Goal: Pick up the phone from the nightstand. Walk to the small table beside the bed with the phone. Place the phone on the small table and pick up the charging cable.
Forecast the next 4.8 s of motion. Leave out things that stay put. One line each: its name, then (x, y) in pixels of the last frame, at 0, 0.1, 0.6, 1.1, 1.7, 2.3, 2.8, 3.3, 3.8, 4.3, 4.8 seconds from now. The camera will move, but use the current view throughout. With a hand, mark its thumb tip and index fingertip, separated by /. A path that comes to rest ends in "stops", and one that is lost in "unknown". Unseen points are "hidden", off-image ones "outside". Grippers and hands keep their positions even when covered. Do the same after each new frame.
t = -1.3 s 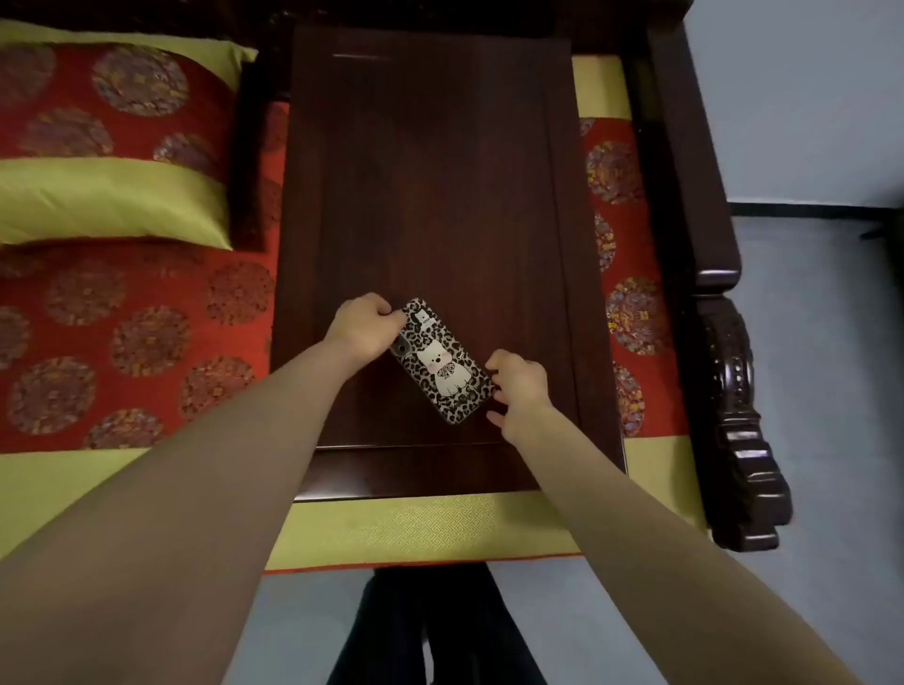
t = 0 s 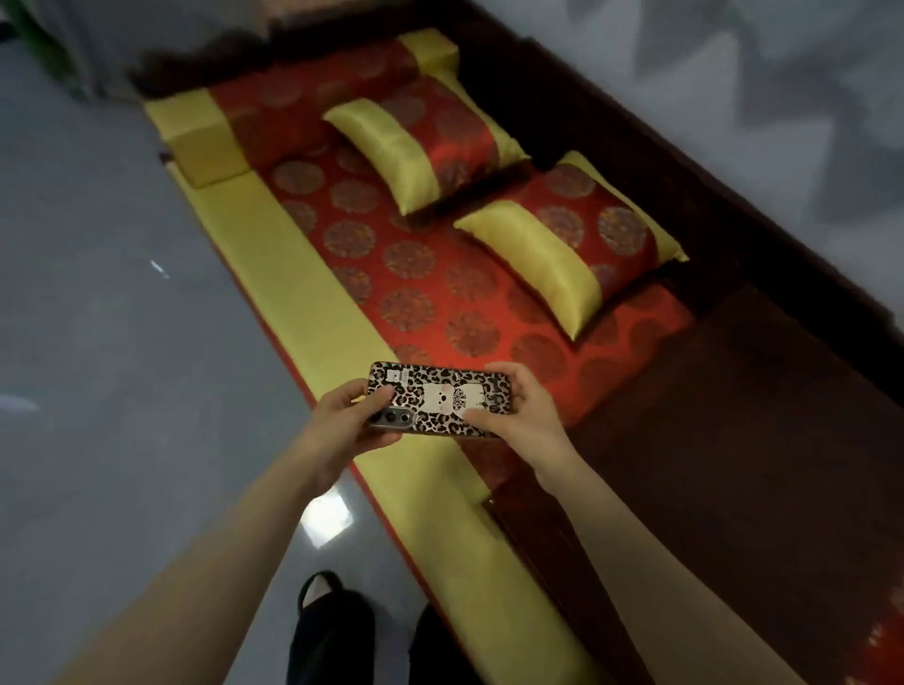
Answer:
phone in leopard-print case: (439, 400) (345, 401) outside outside outside outside outside outside outside outside outside
left hand: (392, 391)/(394, 394) (304, 399)/(312, 401) outside outside outside outside outside outside outside outside outside
right hand: (464, 425)/(481, 379) (383, 420)/(399, 371) outside outside outside outside outside outside outside outside (329, 34)/(326, 43)

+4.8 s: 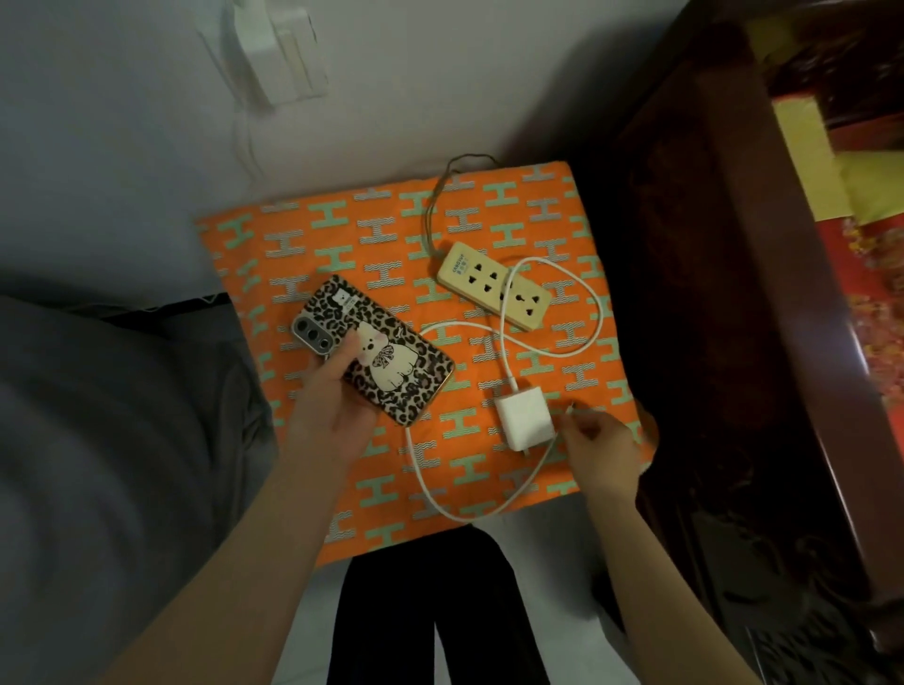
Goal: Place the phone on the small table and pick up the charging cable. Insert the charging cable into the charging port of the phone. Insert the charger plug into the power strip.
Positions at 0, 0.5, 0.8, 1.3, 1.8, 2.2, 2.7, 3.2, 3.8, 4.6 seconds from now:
phone in leopard-print case: (373, 350) (349, 347) (337, 345) (339, 346) (313, 335) (351, 366) stops
white charger plug: (524, 418) (524, 418) (524, 418) (524, 418) (524, 418) (517, 410) (583, 287) (521, 277) (504, 268) (500, 284)
white charging cable: (460, 323) (456, 326) (436, 334) (440, 334) (433, 332) (433, 332) (451, 310) (448, 317) stops
left hand: (363, 338)/(364, 326) (334, 335)/(352, 326) (319, 328)/(345, 315) (321, 329)/(345, 316) (304, 325)/(303, 302) (362, 341)/(343, 323) (420, 285)/(404, 254) (466, 308)/(473, 260) (463, 311)/(456, 275) (465, 309)/(465, 263)
right hand: (567, 404)/(566, 416) (525, 388)/(535, 386) (410, 396)/(403, 386) (411, 371)/(408, 370) (418, 398)/(428, 404) (483, 402)/(531, 370) (577, 288)/(583, 277) (517, 288)/(528, 261) (499, 278)/(501, 248) (505, 294)/(505, 275)

